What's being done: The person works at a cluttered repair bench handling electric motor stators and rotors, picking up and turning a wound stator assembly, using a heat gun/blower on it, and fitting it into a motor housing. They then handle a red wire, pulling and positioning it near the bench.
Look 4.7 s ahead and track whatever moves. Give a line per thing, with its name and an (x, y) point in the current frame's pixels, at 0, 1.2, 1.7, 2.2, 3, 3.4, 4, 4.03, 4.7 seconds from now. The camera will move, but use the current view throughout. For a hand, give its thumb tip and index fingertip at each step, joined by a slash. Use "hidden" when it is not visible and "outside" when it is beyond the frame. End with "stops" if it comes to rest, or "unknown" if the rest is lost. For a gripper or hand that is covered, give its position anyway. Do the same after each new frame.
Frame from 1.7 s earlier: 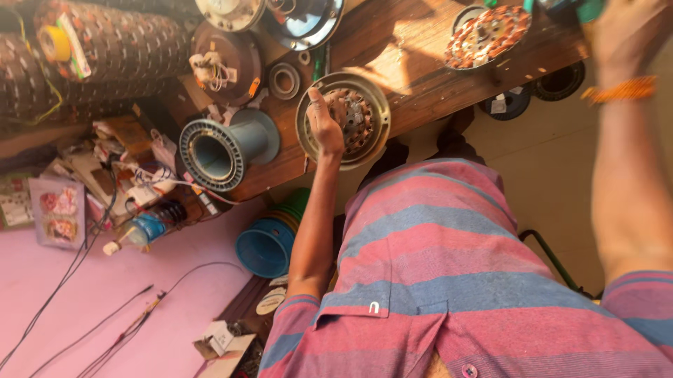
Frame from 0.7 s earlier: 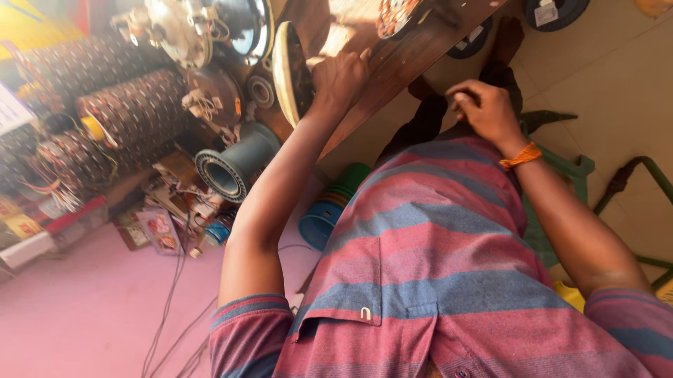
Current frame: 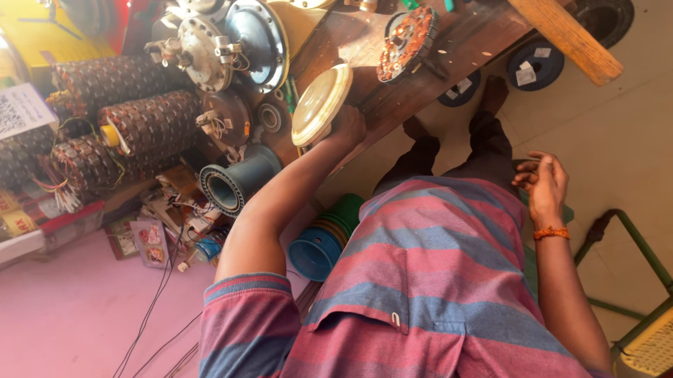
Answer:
copper-wound stator with shaft: hidden hidden (294, 114) (351, 153) (348, 102) (359, 95) (362, 95) (355, 98) (352, 102)
cream metal motor housing cover: (321, 105) (327, 85) (290, 117) (330, 165) (325, 117) (335, 108) (338, 106) (330, 110) (328, 113)
blue-headed hammer with wooden handle: (555, 29) (555, 29) (555, 29) outside (563, 96) (519, 160) (406, 164) (401, 179) (461, 160)
left hand: (362, 120)/(356, 124) (363, 112)/(354, 115) (342, 101)/(342, 120) (294, 151)/(331, 167) (312, 89)/(347, 97) (339, 80)/(372, 82) (355, 69)/(374, 79) (349, 81)/(368, 78) (353, 81)/(364, 99)
right hand: (549, 155)/(532, 153) (594, 158)/(573, 157) (624, 123)/(614, 124) outside (629, 64)/(641, 36) (562, 153)/(567, 141) (478, 157)/(482, 142) (480, 172)/(480, 148) (504, 154)/(511, 131)

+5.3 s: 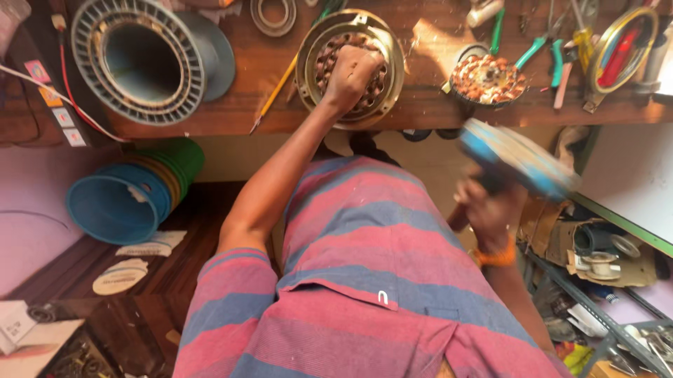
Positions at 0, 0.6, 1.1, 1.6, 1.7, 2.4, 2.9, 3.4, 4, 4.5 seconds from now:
copper-wound stator with shaft: (350, 71) (354, 61) (365, 51) (324, 43) (315, 51) (295, 117) (309, 128) (367, 118) (400, 81) (434, 52)
cream metal motor housing cover: (350, 69) (349, 67) (410, 64) stops
blue-headed hammer with wooden handle: (507, 173) (522, 164) (451, 144) (479, 137) (485, 142) (533, 140) (575, 138) stops
left hand: (373, 54)/(362, 74) (379, 53)/(375, 70) (407, 47)/(393, 58) (249, 43)/(276, 63) (224, 46)/(252, 78) (211, 118)/(227, 144) (218, 116)/(233, 146) (275, 73)/(286, 110) (339, 39)/(353, 21) (376, 88)/(375, 85)
right hand: (475, 186)/(483, 170) (487, 174)/(497, 157) (453, 158)/(472, 138) (462, 143)/(470, 126) (483, 147)/(479, 130) unknown

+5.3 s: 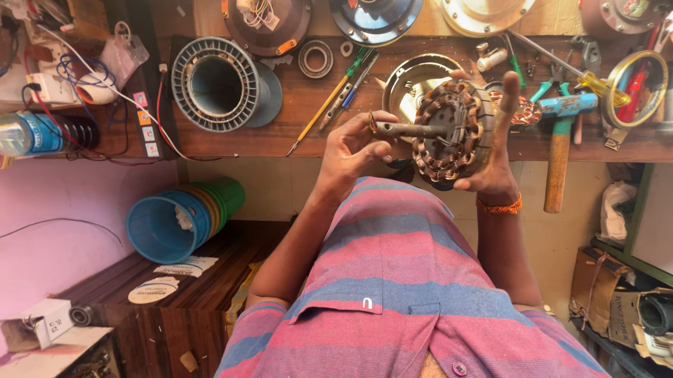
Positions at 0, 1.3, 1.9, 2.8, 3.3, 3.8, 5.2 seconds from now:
copper-wound stator with shaft: (452, 133) (370, 156) (373, 167) (375, 162) (378, 157) (382, 156) (355, 141)
left hand: (388, 145)/(393, 119) (345, 168)/(357, 162) (339, 161)/(363, 154) (359, 136)/(397, 127) (359, 134)/(398, 121) (369, 139)/(401, 120) (345, 128)/(372, 100)
right hand: (454, 187)/(518, 71) (487, 185)/(496, 75) (511, 146)/(470, 95) (491, 129)/(453, 121) (485, 122)/(442, 115) (478, 110)/(417, 106) (452, 165)/(400, 95)

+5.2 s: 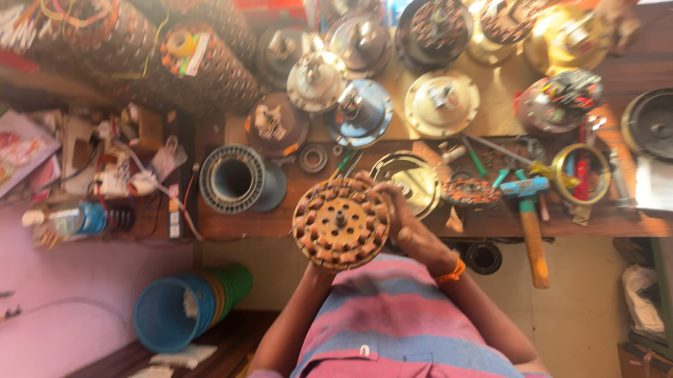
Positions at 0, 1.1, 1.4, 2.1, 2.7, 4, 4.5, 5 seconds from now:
copper-wound stator with shaft: (341, 223) (342, 211) (344, 211) (374, 223) (368, 222) (361, 219) (361, 237) (344, 242)
left hand: (335, 213)/(358, 191) (353, 226)/(362, 220) (359, 222)/(360, 214) (364, 228)/(383, 205) (353, 206)/(380, 194) (331, 228)/(349, 215) (354, 224)/(375, 222) (342, 217)/(366, 208)
right hand: (408, 235)/(371, 186) (398, 209)/(375, 181) (402, 210)/(375, 178) (431, 207)/(400, 168) (423, 208)/(395, 182) (397, 196)/(395, 171) (406, 272)/(386, 191) (400, 289)/(386, 196)

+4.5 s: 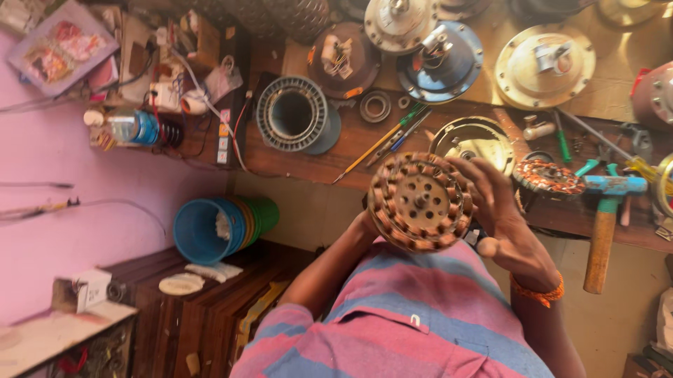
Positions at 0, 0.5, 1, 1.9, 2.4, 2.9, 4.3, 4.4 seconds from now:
copper-wound stator with shaft: (421, 202) (404, 203) (426, 189) (434, 191) (485, 195) (534, 224) (435, 168) (434, 167)
grey plastic spool: (297, 116) (297, 116) (297, 116) (297, 116) (298, 116) (298, 134) (429, 151) (428, 152)
left hand: (409, 185)/(432, 187) (401, 175)/(430, 171) (399, 180)/(426, 179) (419, 188)/(405, 201) (276, 118)/(264, 114) (268, 145)/(265, 129) (410, 151)/(403, 130) (417, 161)/(405, 131)
right hand: (486, 254)/(472, 157) (470, 270)/(474, 163) (467, 249)/(490, 164) (434, 199)/(450, 170) (506, 208)/(507, 186) (558, 243)/(550, 220) (457, 169)/(458, 145) (455, 168)/(457, 144)

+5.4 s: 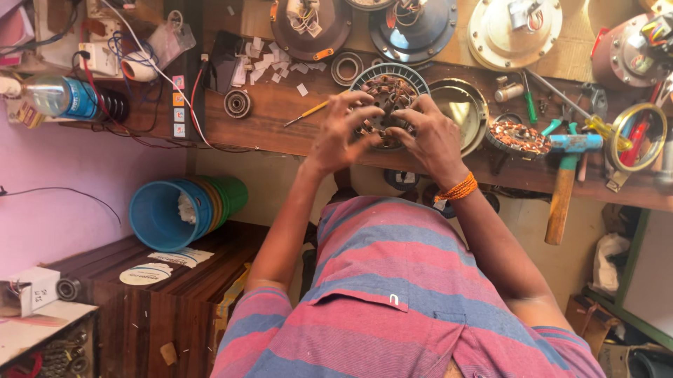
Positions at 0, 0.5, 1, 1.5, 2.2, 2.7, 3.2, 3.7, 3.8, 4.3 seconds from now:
left hand: (381, 139)/(381, 108) (383, 152)/(390, 112) (376, 151)/(383, 114) (374, 153)/(385, 110) (383, 157)/(387, 111) (388, 155)/(392, 119) (392, 158)/(397, 117) (393, 160)/(396, 121) (394, 161)/(397, 122) (390, 170)/(394, 118)
right hand: (393, 132)/(396, 117) (398, 130)/(400, 114) (398, 128)/(396, 115) (395, 126)/(394, 114) (396, 129)/(397, 113) (401, 125)/(406, 119) (408, 136)/(407, 123) stops

